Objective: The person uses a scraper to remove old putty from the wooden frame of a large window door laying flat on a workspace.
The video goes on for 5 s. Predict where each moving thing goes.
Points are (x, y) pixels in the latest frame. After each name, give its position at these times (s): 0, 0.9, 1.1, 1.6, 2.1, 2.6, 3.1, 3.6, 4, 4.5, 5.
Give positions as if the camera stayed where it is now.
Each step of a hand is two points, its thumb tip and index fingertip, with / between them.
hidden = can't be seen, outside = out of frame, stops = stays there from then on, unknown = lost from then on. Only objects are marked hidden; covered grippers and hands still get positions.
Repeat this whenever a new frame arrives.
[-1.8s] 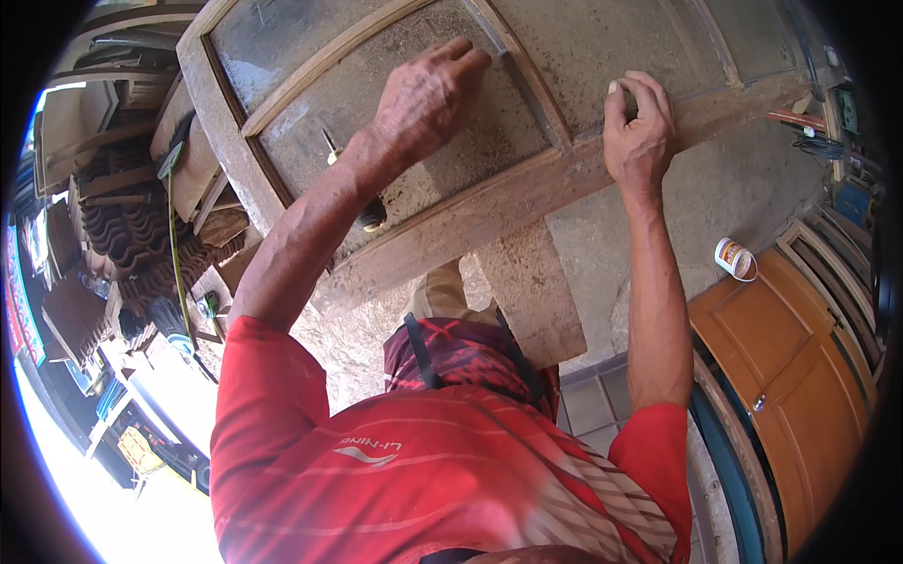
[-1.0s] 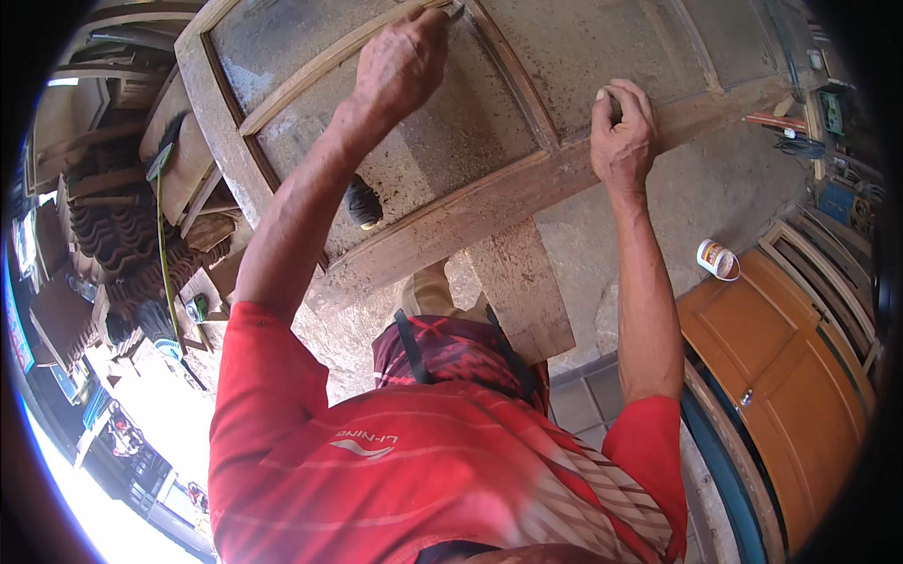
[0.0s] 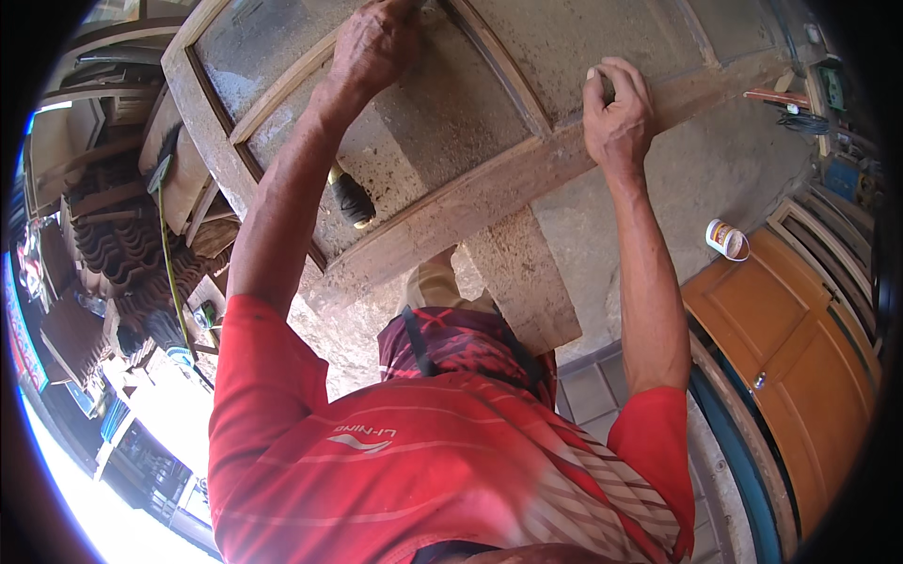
metal scraper with yellow-orange handle: hidden hidden hidden hidden outside outside outside (482, 48) (474, 65) (463, 90) (451, 118)
left hand: (417, 8)/(418, 0) outside outside (491, 134)/(502, 120) outside outside outside (448, 41)/(455, 45) (428, 10)/(425, 11) (513, 142)/(509, 138) (456, 139)/(445, 106)

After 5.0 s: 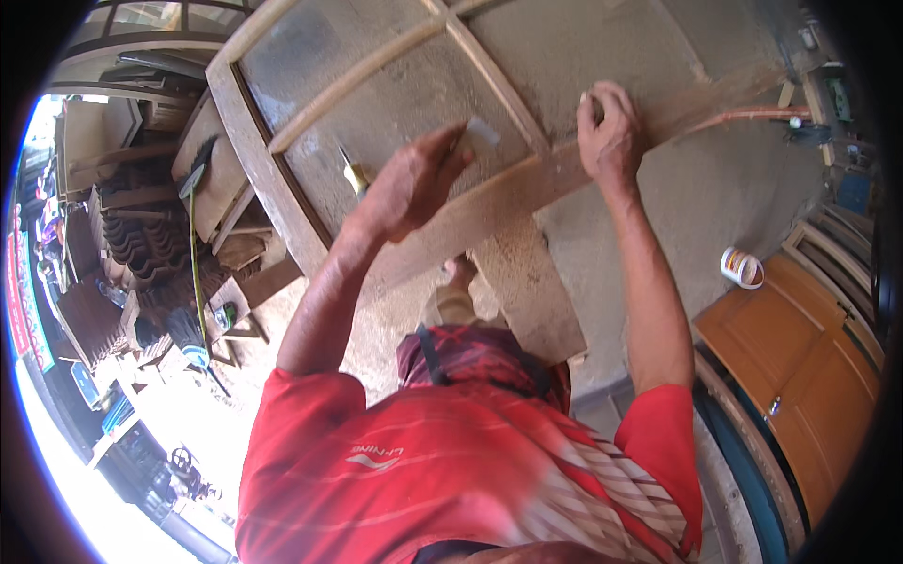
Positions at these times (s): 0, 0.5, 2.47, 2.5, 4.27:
metal scraper with yellow-orange handle: (466, 138) (442, 190) outside outside (552, 111)
left hand: (469, 156)/(461, 129) (432, 161)/(447, 150) (296, 208)/(270, 204) (296, 208)/(270, 204) (294, 212)/(272, 212)
right hand: (585, 101)/(593, 97) (481, 199)/(471, 158) (456, 9)/(448, 3) (456, 12)/(447, 6) (546, 109)/(517, 110)

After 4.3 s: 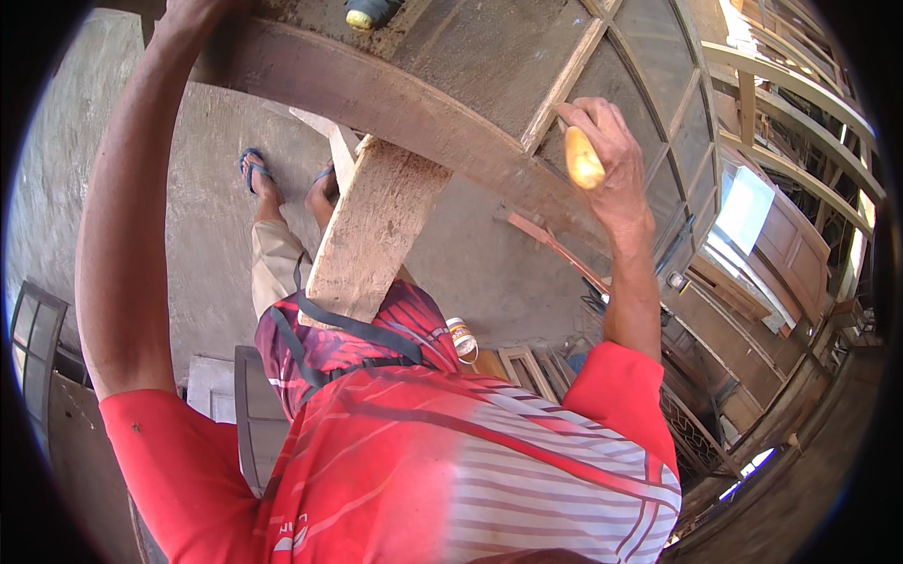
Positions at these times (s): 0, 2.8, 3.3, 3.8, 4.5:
metal scraper with yellow-orange handle: (577, 145) outside outside (502, 102) (607, 25)
right hand: (571, 137)/(561, 112) outside (580, 6)/(586, 3) (555, 114)/(551, 109) (601, 143)/(618, 133)

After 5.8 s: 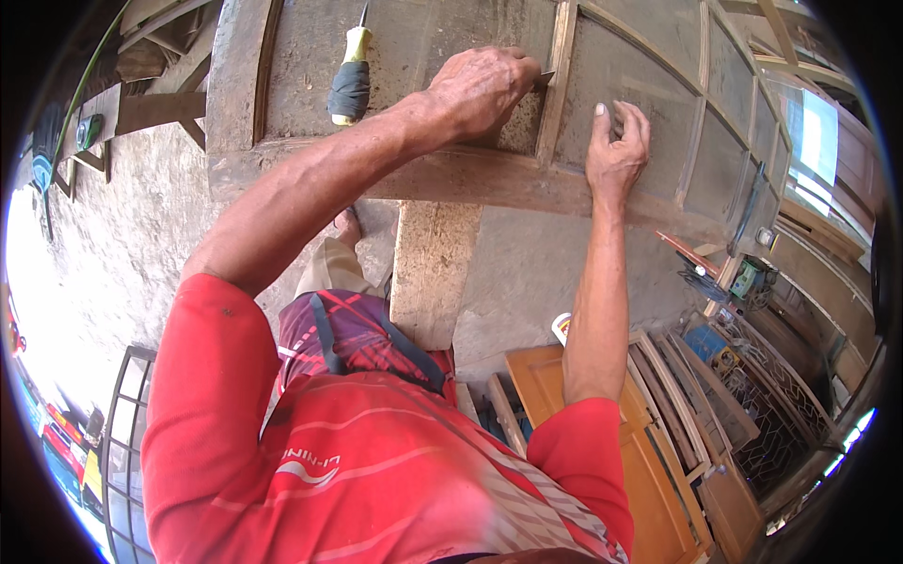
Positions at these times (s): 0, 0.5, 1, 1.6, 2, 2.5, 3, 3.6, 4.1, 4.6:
metal scraper with yellow-orange handle: (540, 80) hidden hidden (536, 121) (535, 93) (488, 124) (423, 173) (546, 207) (580, 215) (628, 215)
left hand: (525, 74)/(517, 74) (529, 0)/(520, 3) (549, 15)/(536, 11) (514, 121)/(517, 120) (518, 98)/(516, 95) (515, 140)/(511, 136) (421, 141)/(425, 131) (404, 186)/(391, 133) (398, 175)/(390, 129) (404, 156)/(363, 126)
right hand: (601, 110)/(617, 104) (604, 109)/(615, 103) (598, 108)/(614, 105) (597, 103)/(613, 100) (600, 106)/(614, 102) (593, 101)/(608, 97) (542, 102)/(563, 91) (559, 201)/(537, 198) (575, 213)/(559, 220) (627, 220)/(610, 222)

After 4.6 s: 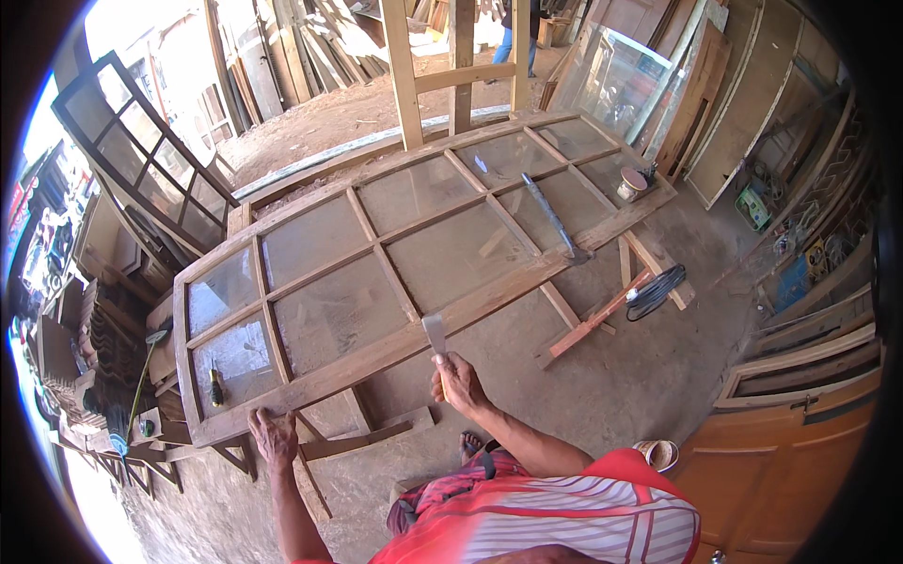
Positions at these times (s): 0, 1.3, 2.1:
metal scraper with yellow-orange handle: (440, 352) (416, 366) (221, 372)
left hand: (291, 417)/(263, 409) (229, 411)/(214, 420) (198, 432)/(204, 454)
right hand: (439, 357)/(436, 370) (424, 359)/(421, 363) (226, 362)/(227, 369)

